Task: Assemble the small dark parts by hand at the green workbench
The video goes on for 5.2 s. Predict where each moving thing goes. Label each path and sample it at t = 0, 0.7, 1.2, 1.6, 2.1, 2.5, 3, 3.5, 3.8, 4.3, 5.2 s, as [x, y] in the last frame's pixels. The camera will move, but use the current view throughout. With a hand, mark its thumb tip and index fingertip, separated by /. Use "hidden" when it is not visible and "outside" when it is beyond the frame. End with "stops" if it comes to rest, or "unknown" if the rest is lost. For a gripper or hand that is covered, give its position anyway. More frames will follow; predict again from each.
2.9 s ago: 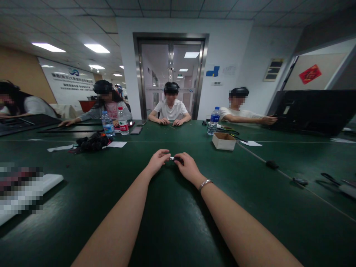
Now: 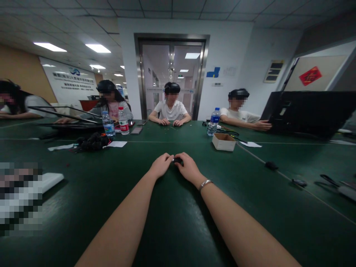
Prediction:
small dark plug with metal tip: [172, 159] [171, 159] [172, 160] [172, 160] [172, 160] [170, 157] [129, 163] [82, 171] [76, 176] [77, 177] [76, 179]
black adapter block: [271, 166] [271, 166] [271, 166] [271, 166] [271, 166] [271, 166] [271, 166] [271, 166] [270, 165] [263, 165] [173, 162]
left hand: [173, 156]/[172, 163] [173, 157]/[172, 162] [172, 155]/[170, 166] [172, 154]/[170, 165] [172, 154]/[171, 165] [167, 149]/[170, 156] [167, 151]/[169, 155] [86, 172]/[81, 177] [78, 176]/[75, 178] [82, 181]/[76, 185] [83, 172]/[90, 166]
right hand: [177, 163]/[174, 159] [177, 163]/[174, 159] [177, 163]/[174, 159] [177, 163]/[174, 160] [176, 163]/[173, 160] [174, 161]/[173, 157] [172, 160]/[175, 148] [272, 163]/[277, 158] [265, 163]/[270, 158] [263, 166]/[260, 166] [173, 167]/[170, 164]

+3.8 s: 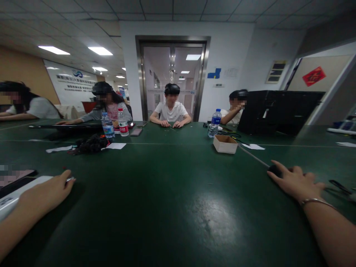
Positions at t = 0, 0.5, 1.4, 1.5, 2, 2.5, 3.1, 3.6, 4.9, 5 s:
black adapter block: [274, 170] [267, 170] [171, 166] [173, 166] [190, 159] [187, 159] [179, 160] stops
small dark plug with metal tip: hidden hidden hidden hidden [184, 167] [179, 164] [173, 161] stops
left hand: [74, 179]/[71, 181] [78, 184]/[71, 189] [78, 175]/[86, 169] [100, 173]/[109, 167] [187, 173]/[188, 168] [174, 158]/[176, 157] [175, 158]/[173, 158] [175, 157]/[173, 158] stops
right hand: [269, 167]/[274, 161] [267, 170]/[263, 170] [172, 171]/[169, 167] [172, 169]/[170, 166] [186, 155]/[190, 155] [185, 155]/[189, 158] [178, 163]/[180, 158] stops

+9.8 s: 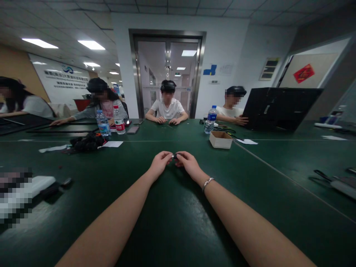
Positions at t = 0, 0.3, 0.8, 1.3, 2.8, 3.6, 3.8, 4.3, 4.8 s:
left hand: [172, 154]/[172, 155] [172, 157]/[172, 154] [172, 158]/[173, 155] [172, 157]/[171, 153] [172, 154]/[171, 159] [170, 152]/[171, 163] [170, 151]/[171, 163] [171, 152]/[171, 165] [173, 157]/[173, 160]
right hand: [176, 155]/[176, 154] [175, 155]/[176, 154] [175, 155]/[175, 155] [175, 155]/[176, 154] [175, 158]/[175, 154] [174, 159]/[174, 155] [174, 160]/[174, 155] [173, 165]/[173, 162] [175, 165]/[174, 161]

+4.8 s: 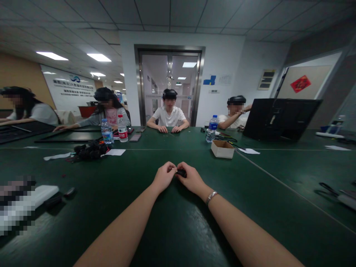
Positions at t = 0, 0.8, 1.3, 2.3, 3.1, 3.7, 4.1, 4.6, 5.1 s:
small dark plug with metal tip: [69, 192] hidden hidden hidden [148, 171] [173, 163] [171, 164] [173, 167] [170, 167]
black adapter block: [53, 201] [53, 201] hidden hidden hidden [178, 171] [177, 169] [180, 169] [180, 169]
black adapter block: [181, 173] [242, 171] hidden hidden hidden [300, 190] stops
small dark plug with metal tip: [175, 171] hidden hidden hidden hidden [299, 196] stops
left hand: [176, 167]/[175, 170] [105, 185]/[104, 174] [88, 192]/[94, 188] [154, 175]/[158, 172] [154, 172]/[156, 169] [175, 163]/[177, 161] [173, 162]/[171, 159] [174, 166]/[171, 163] [174, 167]/[172, 164]
right hand: [178, 176]/[176, 171] [236, 174]/[237, 168] [296, 188]/[295, 193] [290, 184]/[298, 194] [282, 179]/[291, 175] [173, 175]/[175, 172] [176, 174]/[177, 168] [176, 172]/[177, 168] [177, 171]/[177, 167]

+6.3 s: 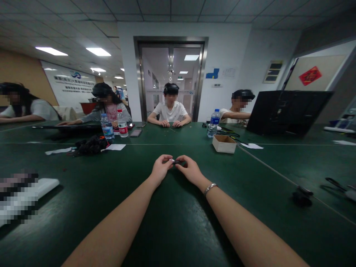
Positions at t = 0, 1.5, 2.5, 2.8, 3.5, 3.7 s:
left hand: [174, 160]/[172, 158] [173, 158]/[169, 165] [172, 157]/[169, 167] [173, 159]/[171, 163] stops

